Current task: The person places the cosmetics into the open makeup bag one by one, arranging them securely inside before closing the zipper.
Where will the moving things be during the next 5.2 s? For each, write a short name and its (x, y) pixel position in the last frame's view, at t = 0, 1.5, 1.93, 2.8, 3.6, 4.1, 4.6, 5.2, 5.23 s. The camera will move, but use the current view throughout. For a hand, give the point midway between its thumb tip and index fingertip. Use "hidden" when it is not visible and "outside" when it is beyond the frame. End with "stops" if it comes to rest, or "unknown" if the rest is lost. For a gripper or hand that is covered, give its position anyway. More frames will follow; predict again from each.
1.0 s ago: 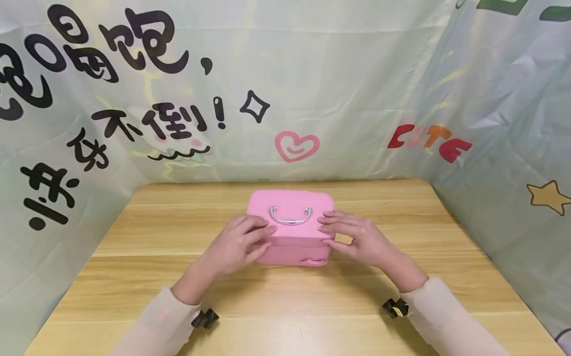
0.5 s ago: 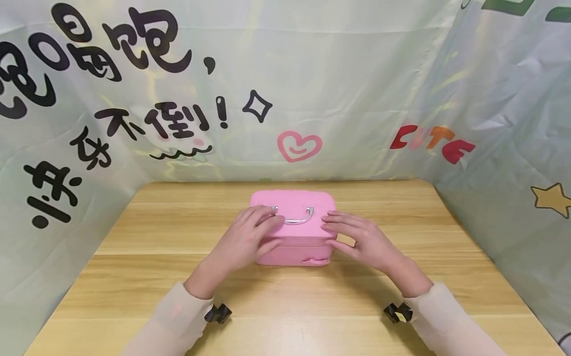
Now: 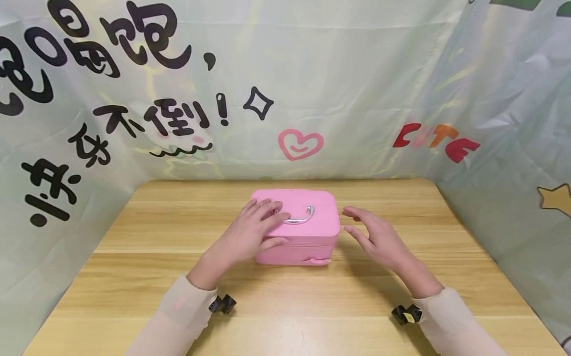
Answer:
left hand: (292, 230) (288, 231) (277, 234) stops
right hand: (350, 221) (346, 232) (348, 229) (352, 244) (344, 255) (331, 258) (311, 259) (291, 260) (290, 260)

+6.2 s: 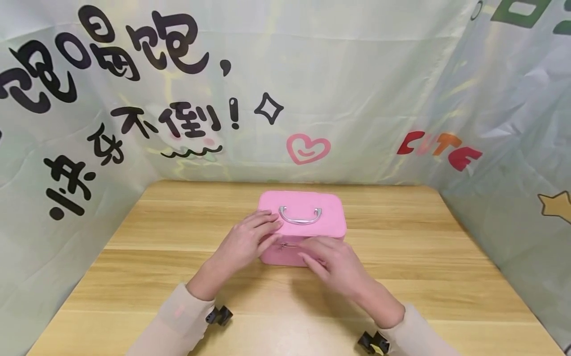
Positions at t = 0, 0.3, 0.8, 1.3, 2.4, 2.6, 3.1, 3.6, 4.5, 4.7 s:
left hand: (285, 232) (283, 232) (276, 229) (277, 233) (299, 255) (292, 248) (283, 237) (284, 239) (292, 250) (296, 251)
right hand: (302, 253) (316, 245) (327, 237) (332, 236) (347, 218) (341, 222) (308, 250) (303, 256) (317, 259) (323, 256)

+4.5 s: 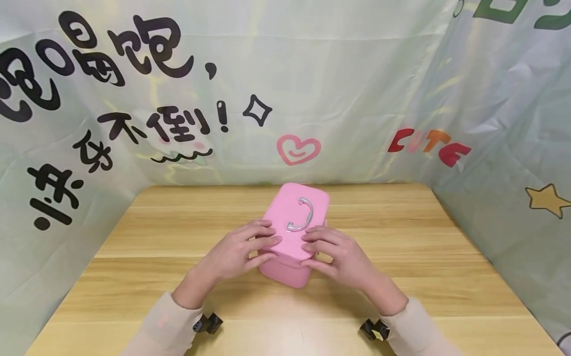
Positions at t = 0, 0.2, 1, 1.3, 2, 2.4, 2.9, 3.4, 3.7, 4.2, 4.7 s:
right hand: (307, 260) (314, 257) (334, 228) (327, 232) (326, 236) (331, 236) (335, 245) (334, 258) (333, 263) (321, 271) (295, 278)

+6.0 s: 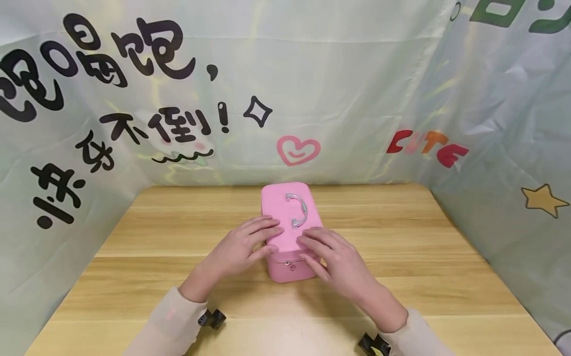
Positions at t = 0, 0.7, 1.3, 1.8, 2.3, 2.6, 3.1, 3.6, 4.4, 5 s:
left hand: (284, 242) (281, 224) (279, 230) (280, 237) (274, 234) (269, 225) (268, 226) (270, 229) (275, 236) (280, 238)
right hand: (304, 250) (303, 249) (313, 248) (319, 244) (312, 251) (298, 254) (298, 251) (302, 249) (318, 241) (324, 236)

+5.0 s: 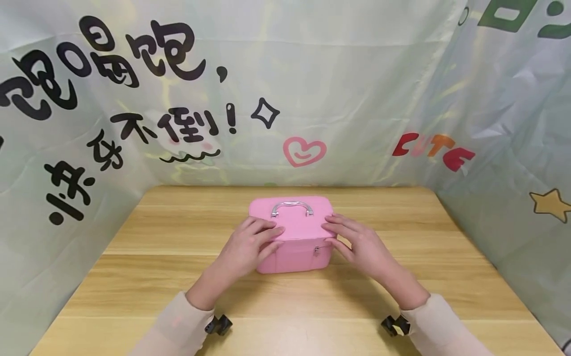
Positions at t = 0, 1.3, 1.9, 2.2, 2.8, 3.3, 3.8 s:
right hand: (330, 237) (340, 236) (347, 241) (347, 244) (341, 256) (323, 259) unknown

